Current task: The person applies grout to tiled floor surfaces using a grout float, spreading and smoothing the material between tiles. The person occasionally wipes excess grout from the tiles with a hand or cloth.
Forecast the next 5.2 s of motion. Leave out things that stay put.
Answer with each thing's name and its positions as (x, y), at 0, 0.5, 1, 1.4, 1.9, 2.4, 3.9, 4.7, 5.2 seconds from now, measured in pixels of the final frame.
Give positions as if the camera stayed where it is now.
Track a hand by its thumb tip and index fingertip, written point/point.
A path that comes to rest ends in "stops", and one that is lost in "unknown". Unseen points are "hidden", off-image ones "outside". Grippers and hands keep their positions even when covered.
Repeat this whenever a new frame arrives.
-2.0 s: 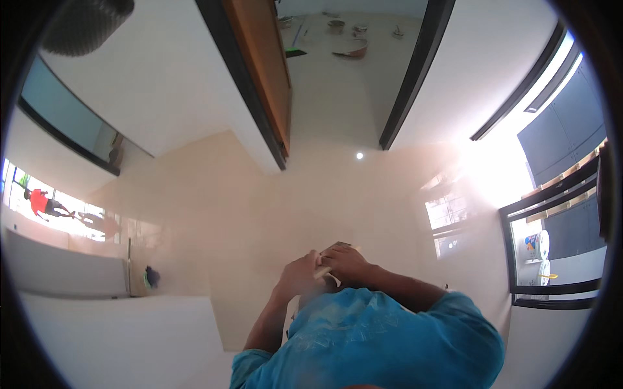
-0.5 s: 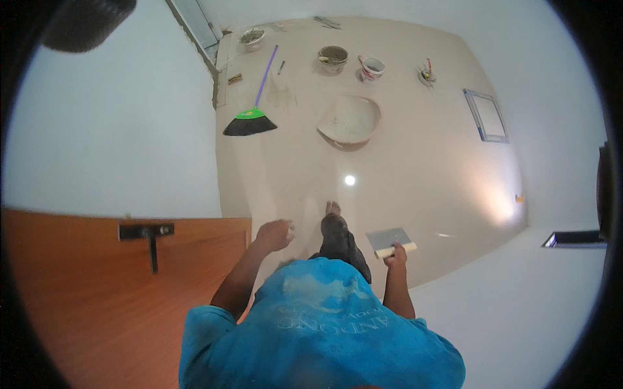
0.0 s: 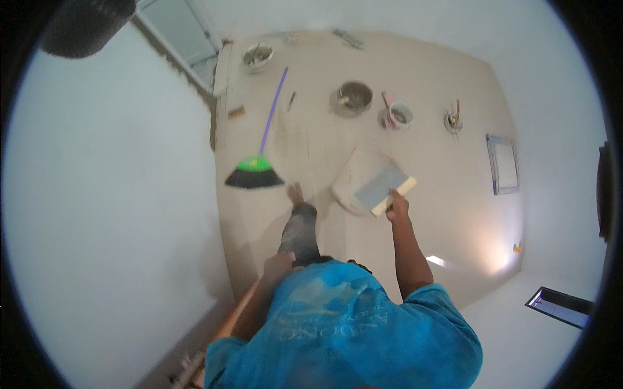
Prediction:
wide scraper with wooden handle: (385, 190) (382, 124) (357, 39) (341, 4) (338, 5) outside (349, 37) (336, 33) (348, 53)
grey striped rag: (349, 40) (349, 40) (349, 40) (349, 40) (349, 40) (349, 40) (337, 36) (307, 71) (306, 71)
left hand: (302, 269)/(291, 260) (273, 138)/(263, 148) (281, 55)/(277, 64) (286, 16)/(282, 22) (275, 5)/(272, 12) (280, 3)/(277, 10) (343, 37)/(338, 42) (299, 69)/(295, 72) unknown
right hand: (390, 189)/(392, 186) (386, 121)/(390, 128) (359, 36)/(362, 40) (342, 0)/(346, 2) (339, 2)/(344, 5) outside (352, 38)/(353, 37) (342, 37)/(340, 36) (352, 56)/(345, 56)

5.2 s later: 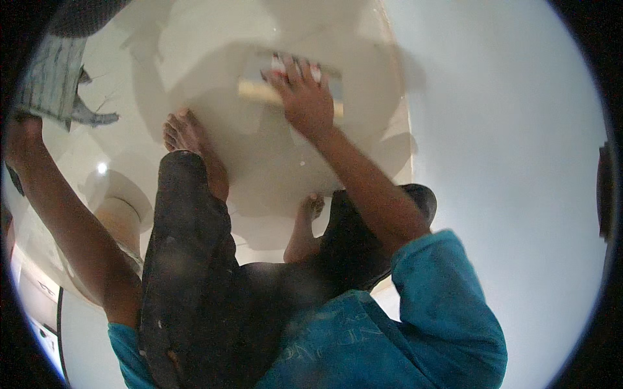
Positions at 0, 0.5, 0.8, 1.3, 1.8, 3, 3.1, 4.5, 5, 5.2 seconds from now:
wide scraper with wooden handle: (290, 86) (332, 39) (311, 150) (316, 49) outside outside (421, 3) outside outside outside
grey striped rag: (71, 49) (60, 58) (54, 64) hidden (79, 63) (51, 59) (50, 58) (55, 51) stops
right hand: (286, 102)/(271, 80) (325, 62)/(317, 44) (309, 146)/(292, 130) (303, 45)/(297, 9) outside (420, 0)/outside (417, 5)/outside outside outside outside

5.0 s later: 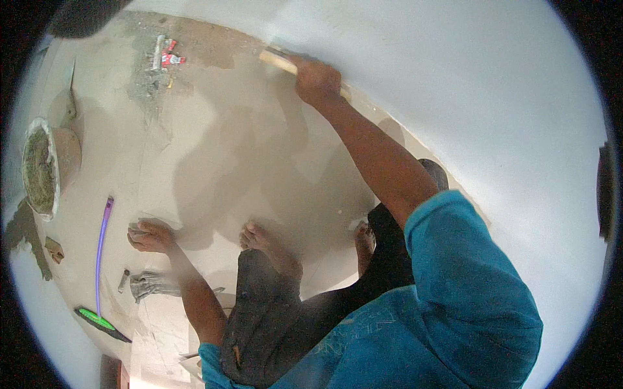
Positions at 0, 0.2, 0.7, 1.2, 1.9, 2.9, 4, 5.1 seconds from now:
wide scraper with wooden handle: (295, 66) (255, 178) (154, 89) (125, 148) (127, 102) (162, 205) (120, 130) (116, 137)
green broom with purple handle: (98, 277) (98, 277) (98, 277) (98, 277) (108, 300) stops
white bucket of rubble: (47, 167) (47, 167) (47, 167) (47, 167) (47, 167) (47, 167) (55, 182) (56, 194)
left hand: (138, 223)/(131, 228) (130, 222)/(121, 232) (127, 226)/(121, 232) (131, 224)/(124, 234) (141, 260)/(132, 256) (154, 231)/(139, 240) (73, 221)/(74, 215) (76, 81)/(68, 91)
right hand: (304, 85)/(292, 70) (250, 176)/(235, 159) (158, 101)/(158, 86) (127, 159)/(118, 145) (130, 115)/(128, 101) (172, 209)/(156, 209) (119, 130)/(112, 118) (102, 157)/(97, 139)

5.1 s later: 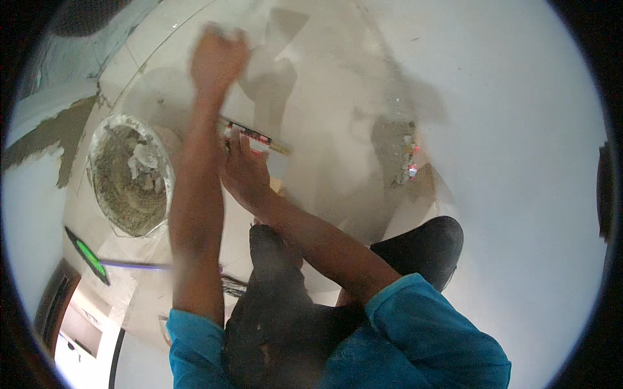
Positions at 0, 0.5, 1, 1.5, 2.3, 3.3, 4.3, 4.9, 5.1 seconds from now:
wide scraper with wooden handle: (259, 156) (317, 59) (201, 203) (178, 181) (194, 154) (210, 158) (232, 73) (218, 88) (219, 52)
white bucket of rubble: (131, 175) (131, 175) (96, 232) (115, 276) (117, 265) stops
small grey putty knife: (234, 34) (147, 253) (131, 289) (156, 316) (169, 319) (165, 215) stops
left hand: (241, 36)/(213, 34) (131, 226)/(136, 227) (124, 273)/(123, 266) (143, 305)/(139, 293) (151, 318)/(159, 289) (188, 224)/(175, 224) stops
right hand: (224, 163)/(226, 136) (314, 85)/(321, 58) (192, 212)/(184, 194) (168, 191)/(169, 170) (188, 178)/(191, 136) (203, 178)/(210, 137) (235, 106)/(225, 71) (211, 81)/(197, 48) (222, 80)/(215, 45)

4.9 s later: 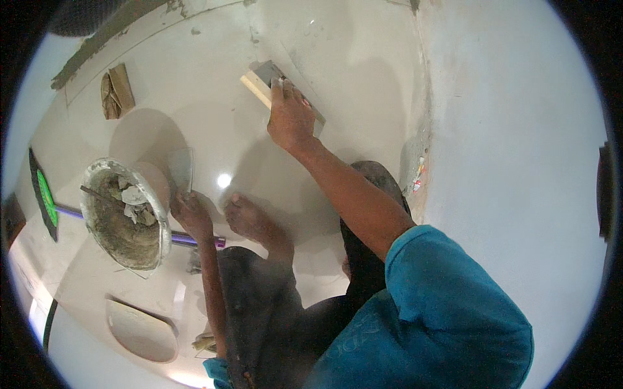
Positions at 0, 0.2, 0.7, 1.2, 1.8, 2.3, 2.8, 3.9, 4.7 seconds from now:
wide scraper with wooden handle: (280, 94) (285, 67) (292, 67) (269, 74) (277, 63) (228, 41) (231, 13) (168, 55) (159, 77)
small grey putty knife: (182, 178) (181, 179) (182, 181) (184, 182) (187, 179) (187, 174) (172, 169) stops
left hand: (194, 193)/(177, 190) (192, 193)/(176, 191) (195, 200)/(180, 195) (195, 201)/(180, 197) (196, 200)/(180, 196) (209, 190)/(190, 181) (165, 92)/(145, 101) (176, 91)/(153, 96) (183, 89)/(160, 95)
right hand: (276, 87)/(278, 59) (279, 88)/(284, 60) (294, 94)/(293, 68) (264, 67)/(245, 50) (263, 62)/(240, 51) (213, 42)/(188, 39) (227, 15)/(200, 18) (156, 55)/(140, 48) (89, 52)/(85, 53)

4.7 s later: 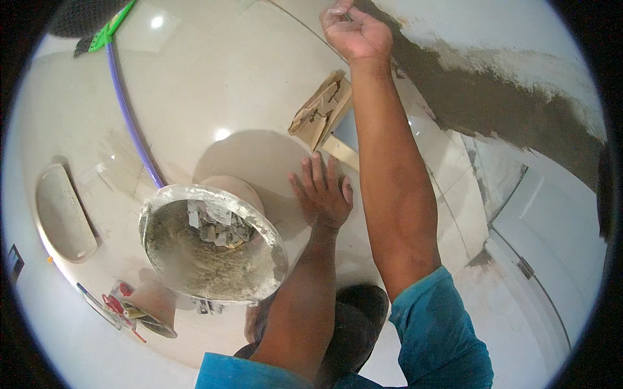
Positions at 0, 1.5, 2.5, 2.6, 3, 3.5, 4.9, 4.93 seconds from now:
wide scraper with wooden handle: (345, 139) (387, 123) (382, 95) (359, 109) (400, 179) (382, 142) (407, 194) (405, 185)
left hand: (344, 179)/(329, 158) (338, 177)/(324, 154) (335, 177)/(321, 155) (335, 176)/(320, 154) (335, 175)/(315, 151) (332, 172)/(315, 149) (329, 166)/(307, 142) (329, 165)/(306, 141)
right hand: (353, 4)/outside (402, 147)/(406, 130) (387, 108)/(391, 89) (371, 124)/(379, 105) (411, 179)/(418, 176) (399, 149)/(407, 149) (431, 223)/(435, 227) (429, 222)/(433, 225)

